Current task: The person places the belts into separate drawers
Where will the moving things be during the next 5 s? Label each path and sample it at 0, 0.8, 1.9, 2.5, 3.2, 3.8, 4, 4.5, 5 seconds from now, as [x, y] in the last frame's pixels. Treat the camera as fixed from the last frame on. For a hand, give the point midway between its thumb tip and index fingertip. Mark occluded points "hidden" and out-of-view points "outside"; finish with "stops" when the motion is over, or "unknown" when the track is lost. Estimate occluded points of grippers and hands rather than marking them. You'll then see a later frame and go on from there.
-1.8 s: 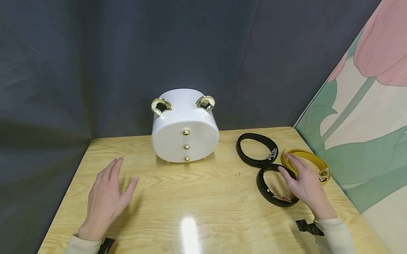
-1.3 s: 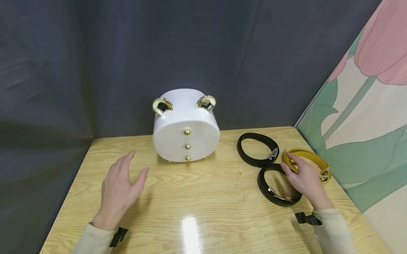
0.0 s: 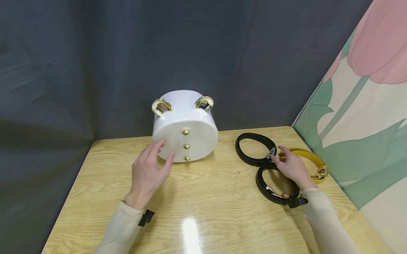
left hand: [174, 148] [182, 143] [194, 134] [193, 132] [194, 137] [194, 141] [194, 142] [195, 145] [195, 150]

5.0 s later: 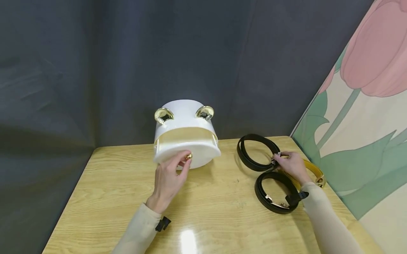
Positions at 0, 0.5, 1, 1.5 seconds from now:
left hand: [195, 157] [196, 162] [196, 165] [197, 167]
right hand: [279, 156] [279, 152] [278, 151] [277, 148]

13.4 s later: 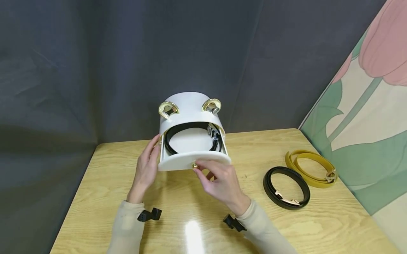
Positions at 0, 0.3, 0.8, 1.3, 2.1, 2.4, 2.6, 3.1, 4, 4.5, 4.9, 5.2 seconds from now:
white arched drawer with gold knob: [194, 150] [193, 149] [193, 146] [193, 145] [193, 142] [193, 141] [193, 140] [192, 139] [192, 138] stops
right hand: [199, 169] [198, 168] [198, 163] [198, 161] [199, 154] [198, 152] [197, 150] [197, 147] [197, 144] [197, 141] [196, 138] [196, 137]

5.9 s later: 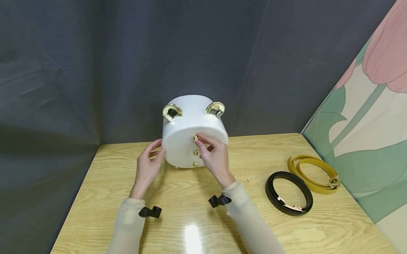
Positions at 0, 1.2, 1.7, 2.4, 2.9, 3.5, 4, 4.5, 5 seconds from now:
left hand: [168, 145] [168, 145] [168, 145] [192, 155] [201, 155] stops
right hand: [199, 138] [204, 147] [206, 152] [210, 157] [217, 161] [224, 166] [230, 169] [239, 172] [265, 172]

